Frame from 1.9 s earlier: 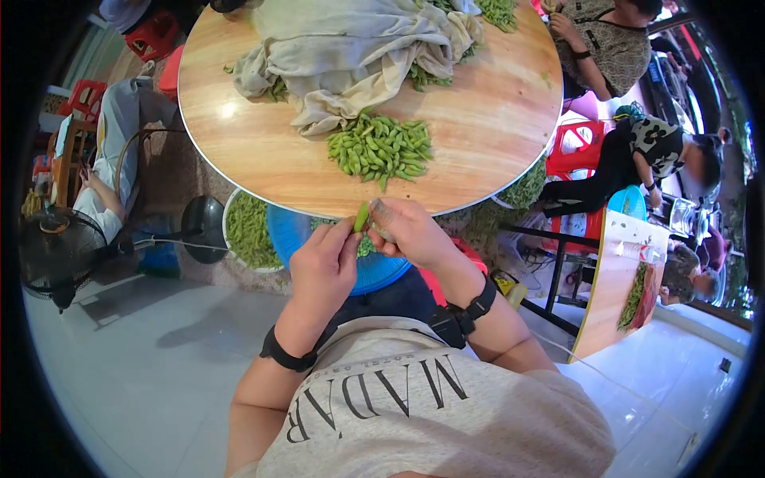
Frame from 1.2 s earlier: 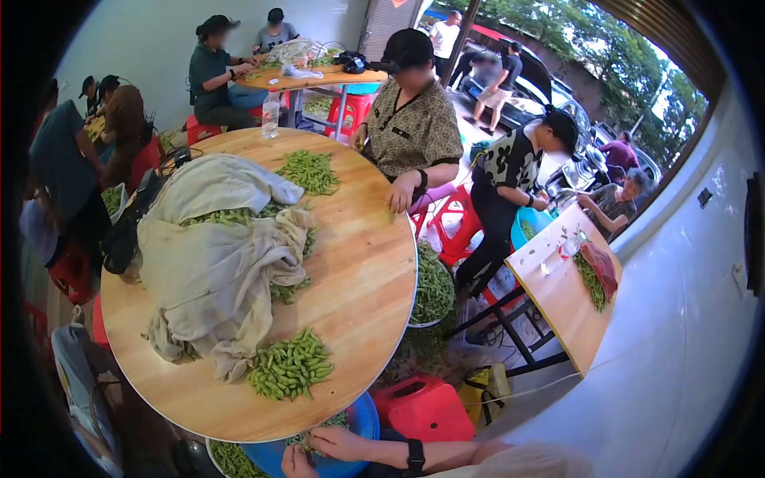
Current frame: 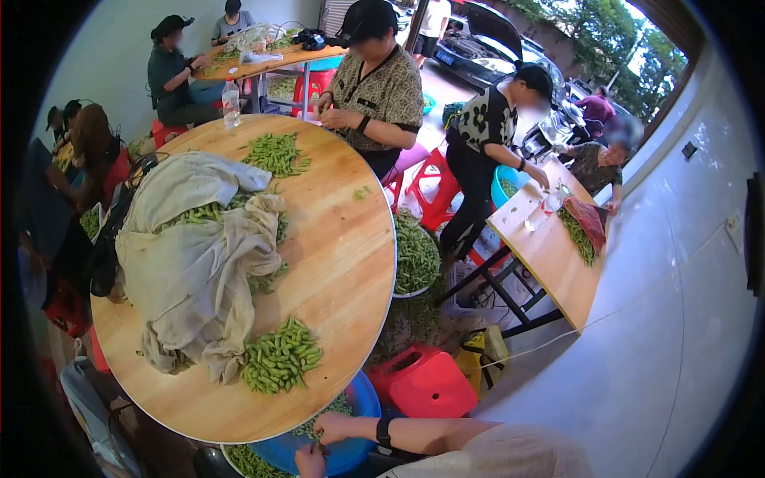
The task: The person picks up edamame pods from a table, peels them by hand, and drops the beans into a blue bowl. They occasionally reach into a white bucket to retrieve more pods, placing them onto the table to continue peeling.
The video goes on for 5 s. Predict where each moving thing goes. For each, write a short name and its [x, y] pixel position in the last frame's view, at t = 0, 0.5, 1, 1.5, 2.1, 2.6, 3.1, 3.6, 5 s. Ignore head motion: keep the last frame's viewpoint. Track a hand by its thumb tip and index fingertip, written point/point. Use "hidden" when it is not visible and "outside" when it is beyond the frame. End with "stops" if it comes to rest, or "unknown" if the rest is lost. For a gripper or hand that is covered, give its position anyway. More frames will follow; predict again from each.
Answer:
green edamame pod: [317, 442] [309, 442] [318, 447] [309, 439] [314, 457] [310, 452] [281, 462] hidden hidden
left hand: [310, 446]/[313, 448] [312, 443]/[318, 445] [320, 450]/[323, 450] [309, 445]/[313, 444] [313, 463]/[308, 455] [310, 456]/[307, 448] [281, 466]/[277, 460] [263, 450]/[256, 443] [297, 469]/[294, 466]
right hand: [326, 442]/[318, 438] [318, 441]/[312, 437] [329, 449]/[325, 443] [313, 440]/[320, 444] [320, 462]/[317, 454] [317, 453]/[318, 447] [315, 430]/[313, 424] [275, 359]/[271, 352] [286, 459]/[301, 465]

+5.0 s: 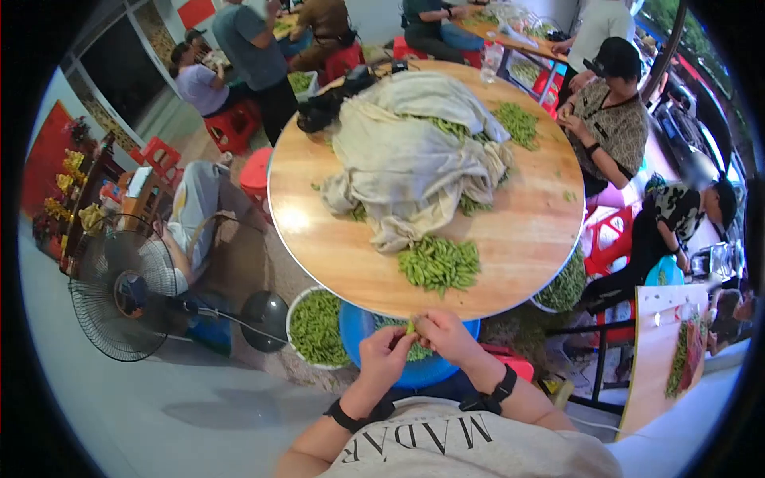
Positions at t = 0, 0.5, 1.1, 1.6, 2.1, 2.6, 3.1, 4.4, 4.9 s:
green edamame pod: [411, 327] [410, 339] [411, 347] [400, 350] [411, 342] hidden hidden hidden hidden
green edamame pod: hidden hidden hidden hidden hidden hidden [434, 285] [410, 328] [412, 319]
left hand: [411, 335]/[410, 332] [403, 340]/[408, 343] [410, 350]/[415, 352] [398, 353]/[396, 362] [407, 342]/[412, 348] [344, 332]/[342, 327] [424, 295]/[427, 283] [411, 337]/[406, 330] [411, 326]/[411, 326]
right hand: [416, 320]/[418, 334] [415, 337]/[423, 331] [416, 347]/[415, 340] [414, 347]/[413, 342] [418, 345]/[415, 341] [444, 277]/[444, 272] [446, 287]/[441, 280] [417, 316]/[418, 338] [418, 311]/[418, 327]

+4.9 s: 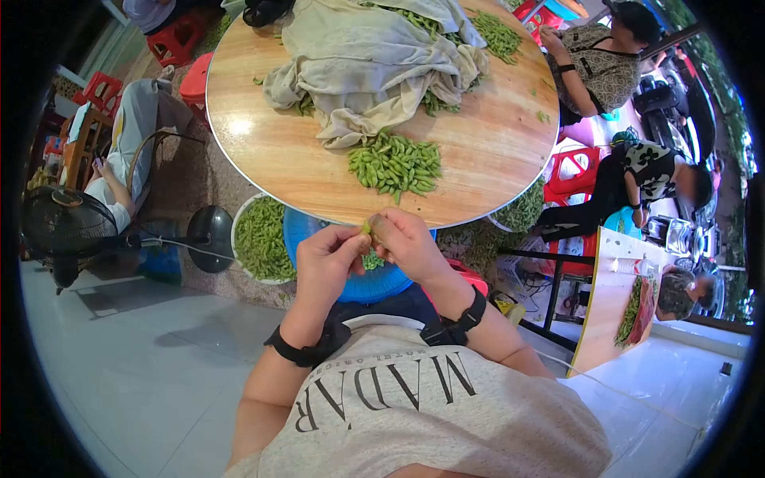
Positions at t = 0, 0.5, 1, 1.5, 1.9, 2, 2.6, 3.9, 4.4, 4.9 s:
green edamame pod: [367, 228] [358, 226] [357, 248] [357, 251] [360, 247] [359, 248] hidden hidden hidden hidden
green edamame pod: hidden hidden hidden hidden hidden hidden hidden [356, 227] [347, 239] [353, 272]
left hand: [366, 238]/[366, 238] [349, 221]/[355, 226] [356, 252]/[360, 253] [350, 255]/[346, 247] [357, 252]/[357, 241] [356, 252]/[356, 241] [282, 246]/[276, 237] [355, 240]/[349, 233] [336, 236]/[343, 243] [353, 272]/[355, 277]
right hand: [374, 218]/[374, 239] [370, 226]/[371, 235] [363, 251]/[363, 246] [370, 247]/[368, 242] [365, 256]/[367, 255] [365, 255]/[369, 253] [400, 197]/[407, 199] [360, 216]/[366, 237] [354, 239]/[359, 249] [360, 267]/[360, 262]

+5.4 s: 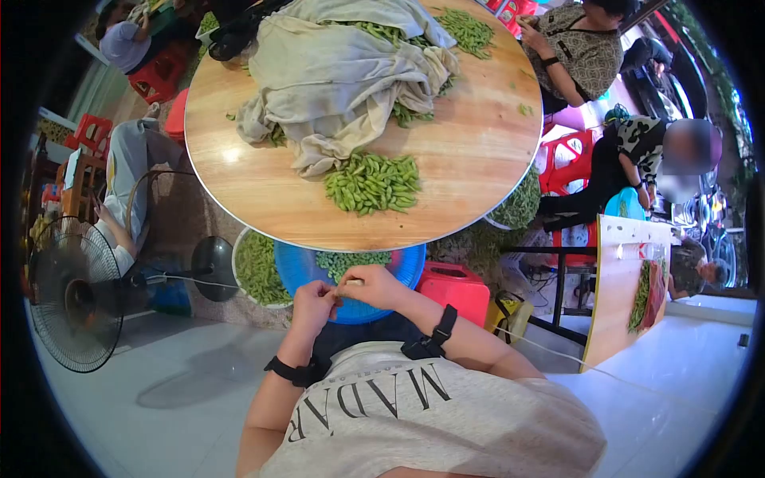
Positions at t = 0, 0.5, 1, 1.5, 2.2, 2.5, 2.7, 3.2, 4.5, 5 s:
green edamame pod: [335, 292] [354, 283] hidden hidden hidden hidden hidden hidden hidden hidden
green edamame pod: hidden hidden hidden [366, 202] [346, 248] [333, 266] [329, 271] [323, 276] [333, 291] [325, 275]
left hand: [338, 289]/[338, 294] [353, 281]/[357, 285] [278, 271]/[269, 265] [356, 214]/[360, 194] [344, 263]/[340, 245] [333, 275]/[330, 264] [329, 278]/[325, 269] [315, 275]/[326, 277] [333, 294]/[336, 298] [319, 279]/[327, 280]
right hand: [341, 288]/[346, 285] [359, 280]/[360, 275] [385, 183]/[388, 180] [379, 207]/[378, 200] [351, 232]/[353, 259] [337, 250]/[344, 277] [332, 257]/[341, 280] [331, 271]/[337, 286] [337, 291]/[340, 285] [354, 273]/[355, 276]

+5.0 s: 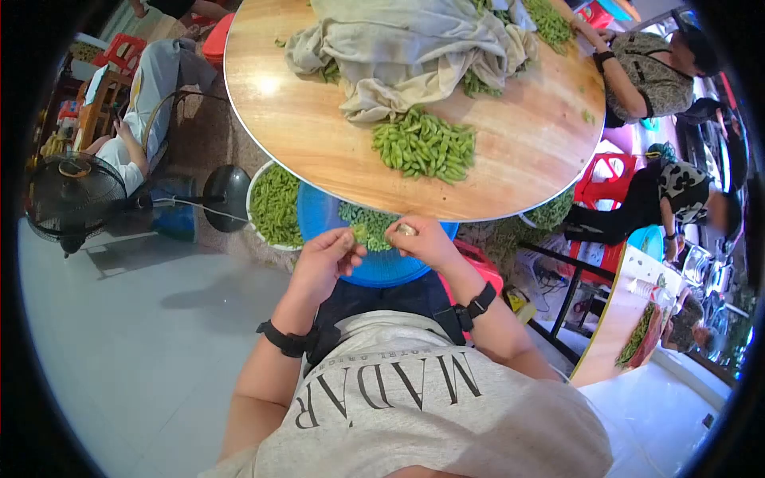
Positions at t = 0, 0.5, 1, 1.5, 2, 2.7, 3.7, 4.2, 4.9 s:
green edamame pod: [359, 235] [377, 233] [387, 231] [373, 235] [309, 230] hidden hidden hidden hidden
green edamame pod: hidden hidden hidden hidden hidden hidden [410, 204] [383, 227] [359, 237]
left hand: [352, 238]/[360, 241] [372, 250]/[372, 242] [381, 248]/[382, 238] [364, 242]/[368, 238] [305, 239]/[308, 236] [336, 215]/[333, 203] [404, 218]/[402, 206] [381, 240]/[379, 228] [346, 232]/[356, 241]
right hand: [390, 239]/[390, 242] [385, 240]/[385, 247] [393, 238]/[390, 246] [384, 240]/[386, 241] [373, 248]/[373, 245] [410, 145]/[418, 145] [427, 186]/[417, 218] [391, 212]/[393, 238] [369, 246]/[371, 250]

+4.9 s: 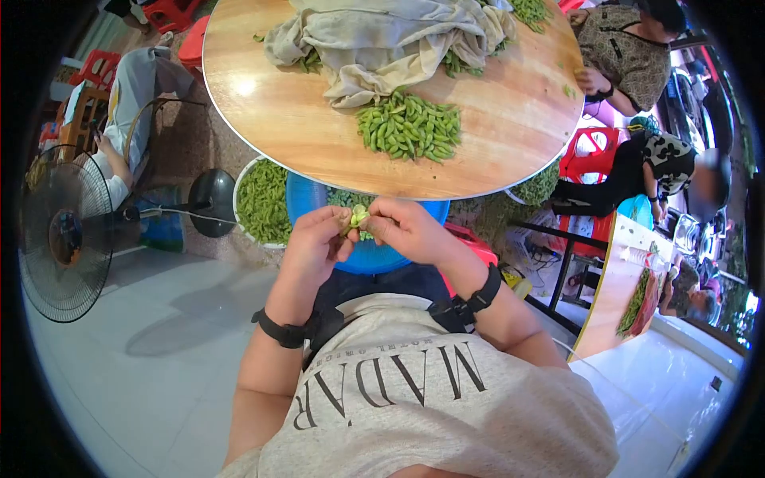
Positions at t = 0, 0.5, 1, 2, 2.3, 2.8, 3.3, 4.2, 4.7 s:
green edamame pod: [357, 216] [361, 231] [361, 221] [374, 209] [377, 212] hidden hidden hidden hidden
green edamame pod: hidden hidden hidden hidden hidden hidden [439, 135] [373, 190] [360, 206]
left hand: [344, 213]/[355, 221] [357, 234]/[365, 238] [352, 227]/[354, 229] [366, 212]/[371, 213] [370, 218]/[372, 216] [309, 213]/[301, 203] [405, 167]/[402, 164] [376, 200]/[369, 190] [362, 216]/[357, 209]
right hand: [368, 224]/[371, 228] [364, 240]/[367, 226] [384, 218]/[380, 216] [379, 218]/[380, 223] [384, 224]/[381, 225] [420, 138]/[426, 136] [442, 135]/[441, 133] [388, 177]/[386, 195] [367, 187]/[372, 213]

